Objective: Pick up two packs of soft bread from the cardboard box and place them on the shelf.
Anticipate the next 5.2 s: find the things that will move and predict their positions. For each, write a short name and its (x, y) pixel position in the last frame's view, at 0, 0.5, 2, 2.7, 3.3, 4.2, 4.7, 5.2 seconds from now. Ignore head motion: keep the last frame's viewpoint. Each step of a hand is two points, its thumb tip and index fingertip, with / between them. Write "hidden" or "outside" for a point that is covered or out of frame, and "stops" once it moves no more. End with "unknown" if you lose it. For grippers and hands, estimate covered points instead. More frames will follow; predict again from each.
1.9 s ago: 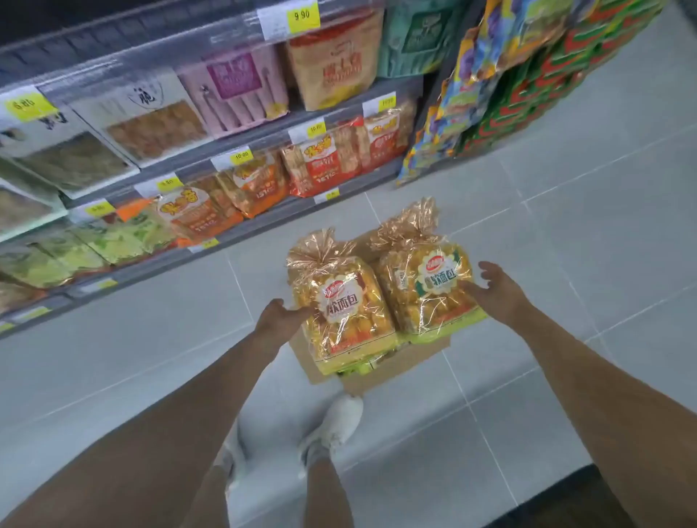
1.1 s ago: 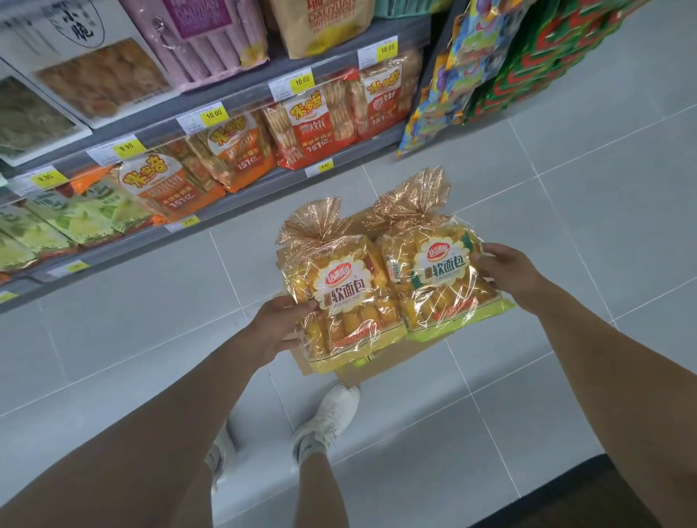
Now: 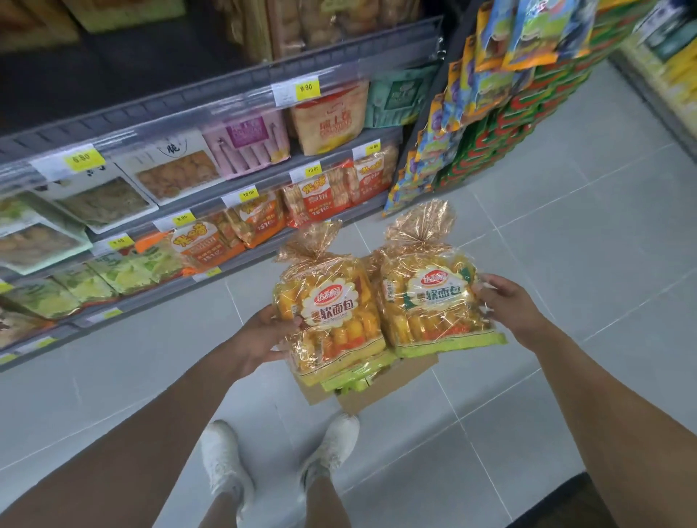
yellow-trimmed soft bread bag: (330, 314) (127, 284) outside outside outside outside outside outside
green-trimmed soft bread bag: (436, 296) (351, 251) (150, 136) (158, 102) outside outside stops
left hand: (304, 320)/(299, 309) (101, 284)/(95, 261) outside outside outside outside outside outside
right hand: (475, 288)/(467, 284) (408, 246)/(407, 239) (176, 122)/(174, 117) (185, 92)/(179, 92) outside outside (47, 136)/(50, 123) (22, 68)/(46, 32)

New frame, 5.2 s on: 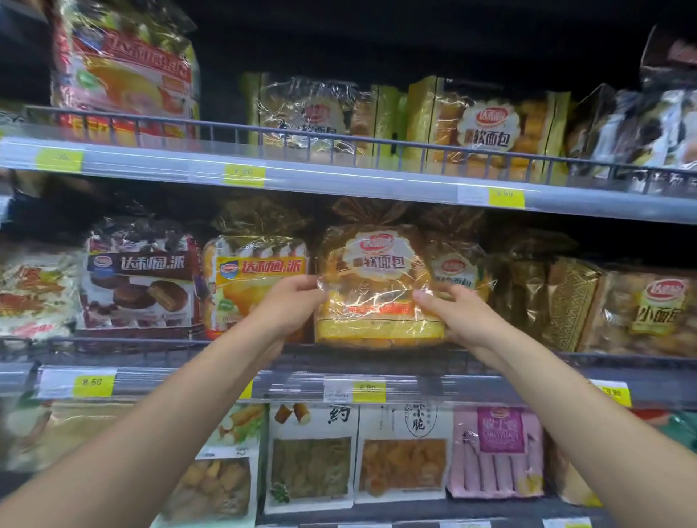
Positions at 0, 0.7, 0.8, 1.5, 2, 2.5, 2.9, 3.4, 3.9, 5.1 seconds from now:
yellow-trimmed soft bread bag: (377, 281) (362, 274) (361, 276) (362, 282) (360, 282) (364, 254) stops
left hand: (328, 292)/(336, 284) (323, 299)/(321, 267) (323, 304)/(324, 281) (357, 315)/(345, 308) (369, 319)/(359, 295) (613, 519)/(595, 441) outside outside outside outside
right hand: (411, 291)/(424, 284) (389, 295)/(406, 282) (391, 302)/(405, 286) (394, 310)/(398, 294) (394, 322)/(391, 297) outside/(685, 441) outside unknown

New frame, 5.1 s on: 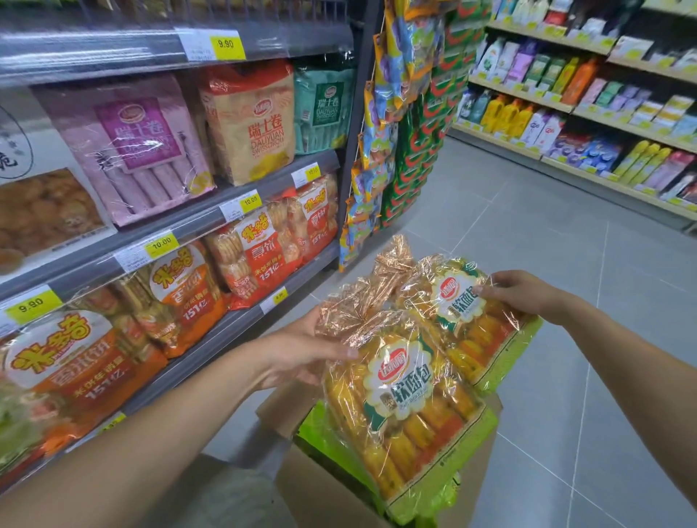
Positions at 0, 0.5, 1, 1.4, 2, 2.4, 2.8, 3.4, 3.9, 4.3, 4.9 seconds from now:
green-trimmed soft bread bag: (405, 401) (405, 398) (327, 300) (93, 185) outside hidden hidden hidden hidden hidden hidden
green-trimmed soft bread bag: (468, 316) (476, 312) (453, 253) (360, 144) (109, 10) outside outside outside outside stops
left hand: (363, 358)/(341, 302) (366, 337)/(348, 287) (291, 240)/(283, 193) (74, 118)/(69, 65) outside unknown
right hand: (471, 289)/(478, 293) (479, 283)/(479, 289) (469, 224)/(463, 229) (390, 118)/(392, 130) outside outside outside outside outside outside outside

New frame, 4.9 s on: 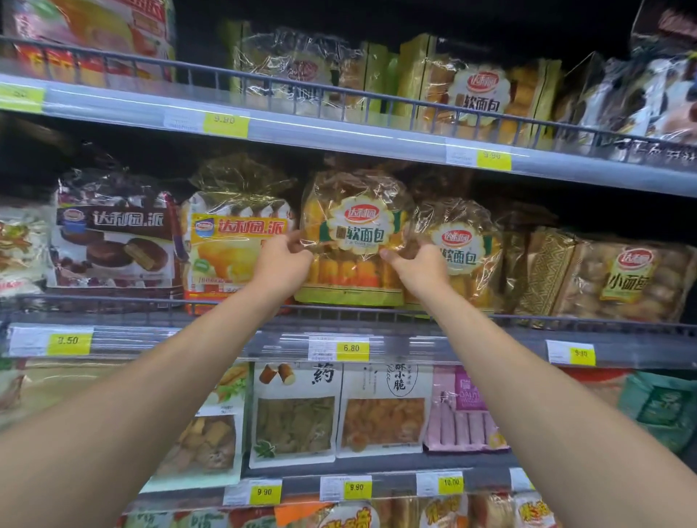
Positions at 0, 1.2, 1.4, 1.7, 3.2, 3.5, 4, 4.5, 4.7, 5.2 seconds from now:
green-trimmed soft bread bag: outside outside outside outside outside outside outside outside outside (497, 463)
green-trimmed soft bread bag: outside outside outside outside outside outside outside outside outside (672, 472)
left hand: (304, 253)/(302, 228) (501, 390)/(517, 373) outside outside outside outside outside outside outside/(554, 501) (451, 388)/(432, 355)
right hand: (381, 245)/(403, 236) (602, 396)/(623, 377) outside outside outside outside outside outside outside (696, 455)/outside

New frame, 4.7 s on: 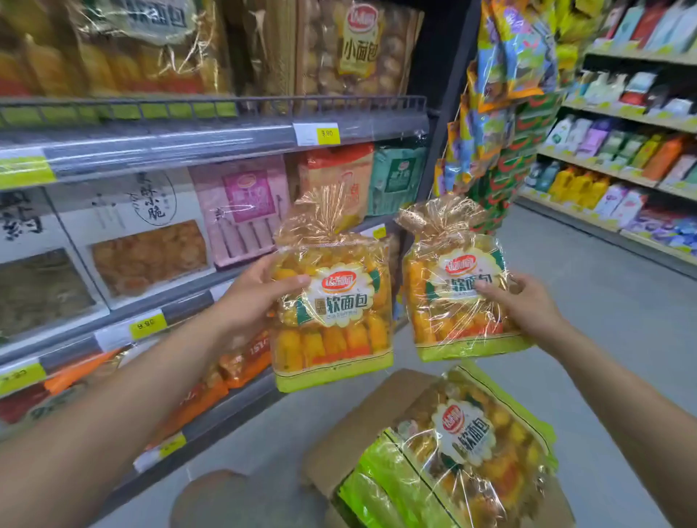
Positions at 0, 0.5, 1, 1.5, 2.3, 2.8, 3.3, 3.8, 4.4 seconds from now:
green-trimmed soft bread bag: (332, 308) (134, 204) outside outside outside outside outside outside outside
green-trimmed soft bread bag: (463, 292) (347, 186) (183, 41) outside (163, 21) (176, 13) stops
left hand: (315, 281)/(302, 256) (122, 161)/(117, 141) outside outside outside outside outside outside outside
right hand: (478, 282)/(486, 290) (373, 175)/(391, 166) (213, 26)/(239, 37) outside (180, 30)/(215, 19) outside/(47, 37) outside outside (7, 34)/outside

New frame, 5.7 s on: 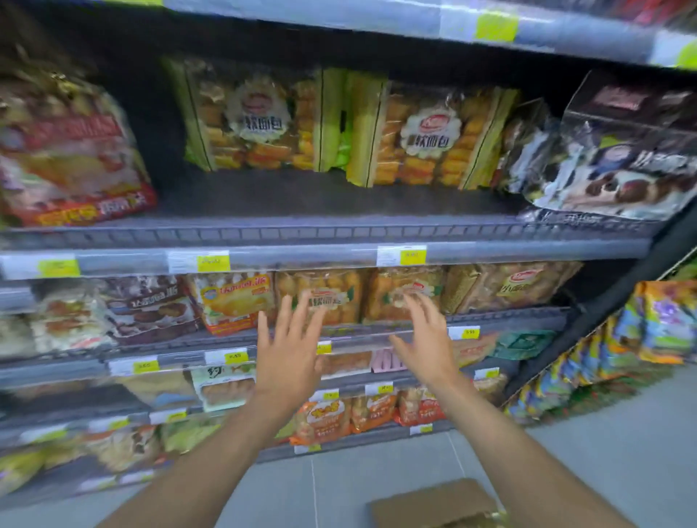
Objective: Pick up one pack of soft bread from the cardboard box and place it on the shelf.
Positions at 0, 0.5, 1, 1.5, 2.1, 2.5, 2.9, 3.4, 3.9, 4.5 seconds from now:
large flat green soft bread pack: (479, 521) (479, 521) (479, 521) (479, 521) outside outside outside outside (575, 520) (279, 288)
left hand: (320, 358)/(318, 307) (343, 465)/(344, 399) outside/(415, 521) outside outside outside outside (465, 504)/(450, 485) (366, 391)/(346, 358) (108, 231)/(97, 198)
right hand: (392, 333)/(405, 296) (504, 438)/(501, 388) outside outside outside outside outside (610, 526)/(596, 521) (636, 432)/(630, 408) (466, 282)/(449, 282)

